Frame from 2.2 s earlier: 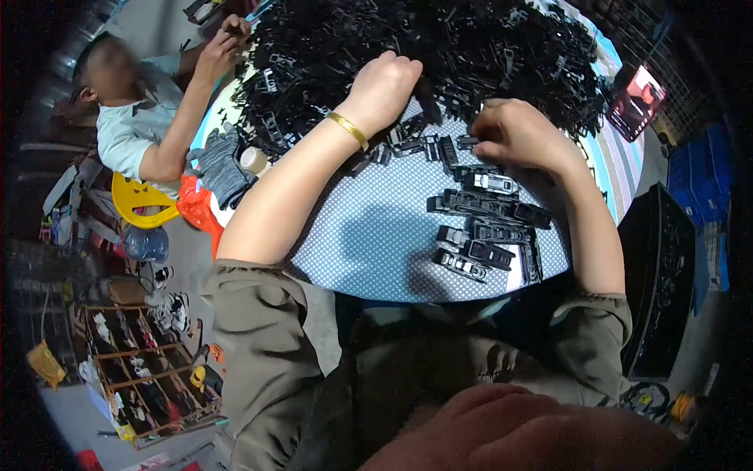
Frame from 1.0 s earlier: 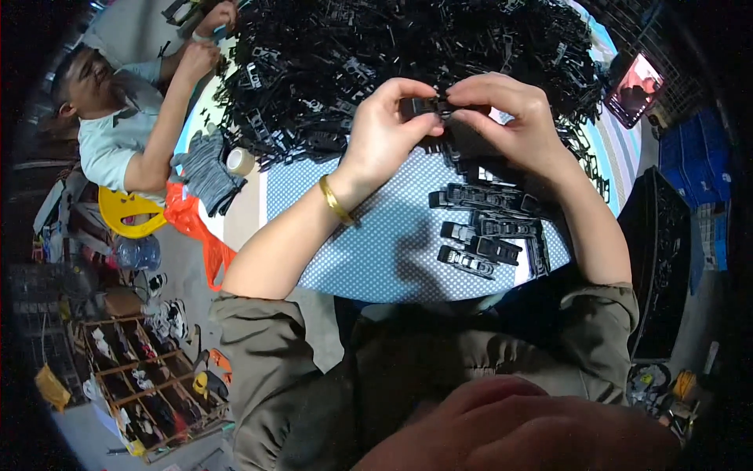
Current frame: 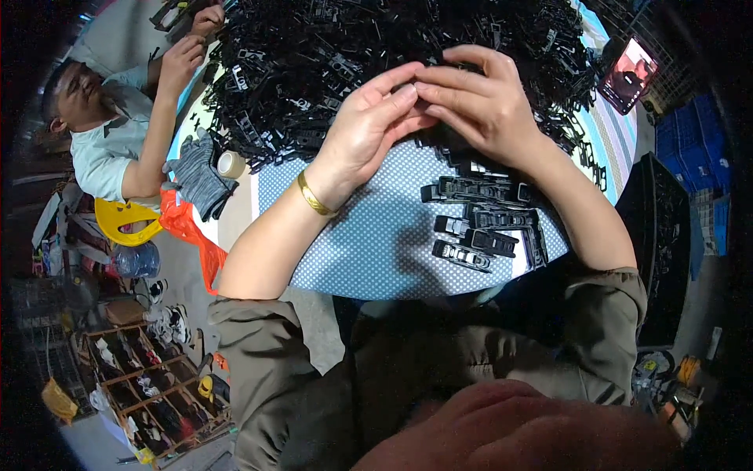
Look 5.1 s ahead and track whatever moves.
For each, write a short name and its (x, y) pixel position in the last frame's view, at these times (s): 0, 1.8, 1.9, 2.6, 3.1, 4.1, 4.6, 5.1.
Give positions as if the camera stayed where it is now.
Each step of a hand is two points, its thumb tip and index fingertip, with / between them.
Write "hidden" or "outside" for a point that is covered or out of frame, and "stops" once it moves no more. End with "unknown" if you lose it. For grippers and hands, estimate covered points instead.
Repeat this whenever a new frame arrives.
black plastic buckle: (420, 104) (419, 97) (422, 96) (496, 198) stops
black plastic buckle: hidden hidden hidden hidden (444, 55) (374, 56) (424, 92) (428, 89)
left hand: (406, 85)/(418, 68) (421, 97)/(417, 64) (422, 97)/(419, 62) (423, 87)/(425, 63) (410, 69)/(420, 37) (344, 27)/(362, 31) (408, 93)/(415, 81) (408, 92)/(413, 75)
right hand: (444, 99)/(431, 78) (444, 102)/(431, 89) (447, 100)/(433, 89) (474, 77)/(470, 62) (478, 61)/(479, 46) (466, 107)/(437, 72) (445, 89)/(451, 92) (449, 78)/(459, 81)

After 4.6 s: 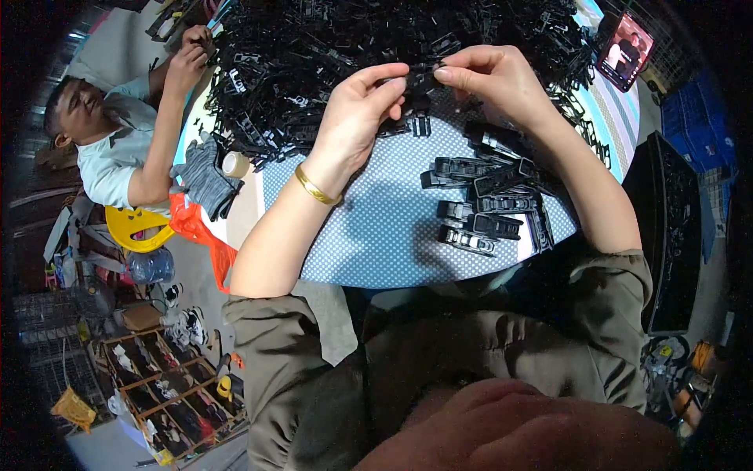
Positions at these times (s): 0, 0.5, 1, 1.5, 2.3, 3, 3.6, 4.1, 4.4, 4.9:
black plastic buckle: (416, 80) (421, 77) (418, 89) (423, 89) (441, 101) (432, 93) (414, 104) (434, 82) (475, 172) (462, 178)
left hand: (400, 82)/(407, 71) (400, 82)/(406, 65) (424, 93)/(417, 69) (404, 89)/(413, 74) (420, 101)/(426, 87) (407, 92)/(420, 83) (414, 97)/(415, 81) (425, 89)/(427, 61) (473, 197)/(503, 177) (426, 100)/(440, 64)
right hand: (437, 75)/(444, 78) (440, 65)/(451, 67) (430, 92)/(465, 91) (441, 79)/(437, 72) (481, 80)/(467, 65) (462, 98)/(448, 78) (449, 118)/(429, 96) (452, 64)/(438, 63) (451, 70)/(443, 49) (449, 100)/(452, 89)

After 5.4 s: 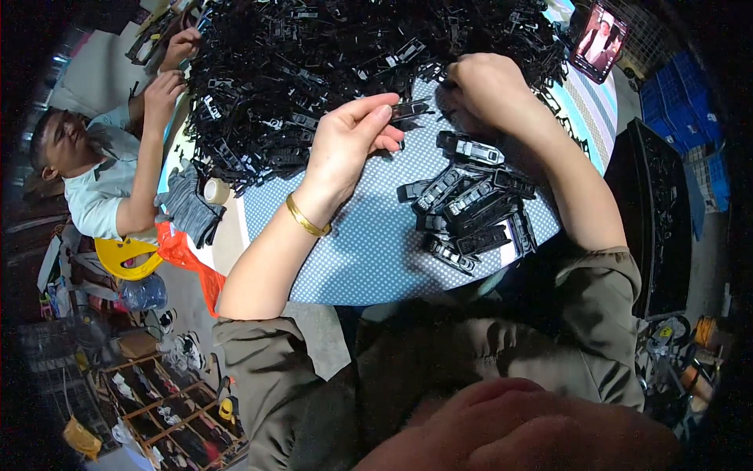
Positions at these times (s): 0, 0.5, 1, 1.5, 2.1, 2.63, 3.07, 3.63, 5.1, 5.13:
black plastic buckle: (404, 112) (403, 101) (399, 96) (390, 93) (384, 106) (407, 126) (388, 111) (397, 110) (394, 97) (394, 97)
left hand: (386, 110)/(395, 103) (379, 105)/(388, 96) (372, 103)/(382, 94) (369, 102)/(374, 87) (382, 103)/(377, 81) (404, 123)/(410, 107) (365, 103)/(387, 95) (385, 108)/(386, 86) (377, 94)/(372, 68) (377, 98)/(374, 75)
right hand: (455, 90)/(463, 80) (449, 100)/(426, 77) (440, 89)/(443, 71) (407, 81)/(411, 79) (397, 103)/(426, 99) (397, 82)/(376, 62) (409, 105)/(388, 74) (400, 118)/(381, 87) (411, 90)/(393, 72) (411, 90)/(394, 70)

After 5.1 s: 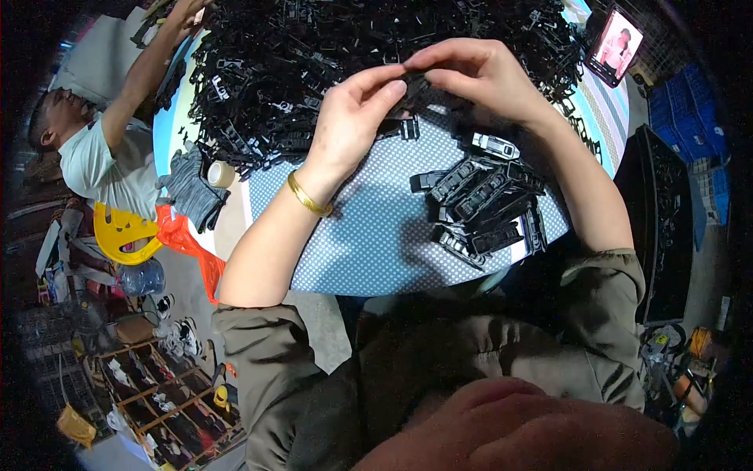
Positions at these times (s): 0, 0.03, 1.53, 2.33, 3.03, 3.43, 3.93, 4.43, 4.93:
black plastic buckle: (412, 85) (412, 85) (401, 80) (402, 89) (419, 101) (402, 87) (407, 87) (393, 74) (395, 79)
left hand: (395, 81)/(390, 55) (395, 85)/(392, 62) (396, 92)/(394, 70) (401, 88)/(407, 71) (407, 97)/(412, 84) (375, 82)/(392, 72) (377, 80)/(394, 69) (374, 71)/(381, 55) (392, 78)/(395, 54)
right hand: (431, 79)/(412, 61) (430, 80)/(414, 59) (437, 86)/(427, 63) (424, 86)/(415, 70) (428, 39)/(420, 17) (424, 68)/(413, 47) (411, 89)/(397, 60) (426, 63)/(424, 30) (423, 66)/(407, 64)

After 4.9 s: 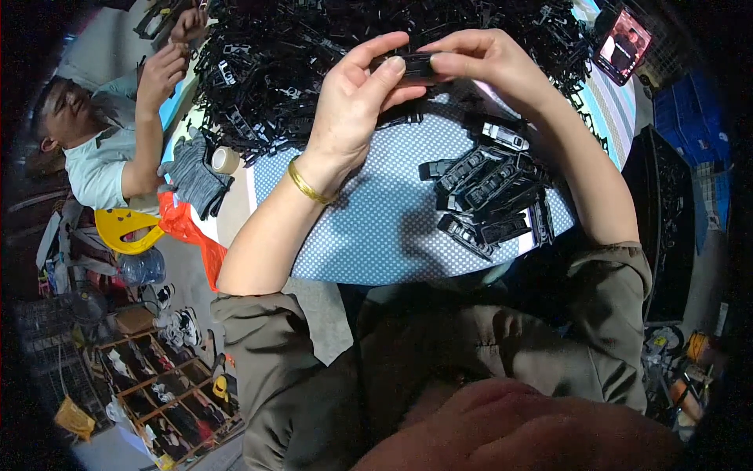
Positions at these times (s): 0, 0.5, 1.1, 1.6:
black plastic buckle: hidden (398, 75) (398, 53) (407, 77)
left hand: (406, 65)/(409, 42) (462, 143)/(476, 110) (395, 63)/(394, 44) (387, 66)/(406, 64)
right hand: (437, 55)/(420, 52) (418, 84)/(416, 65) (469, 52)/(464, 37) (440, 73)/(430, 60)

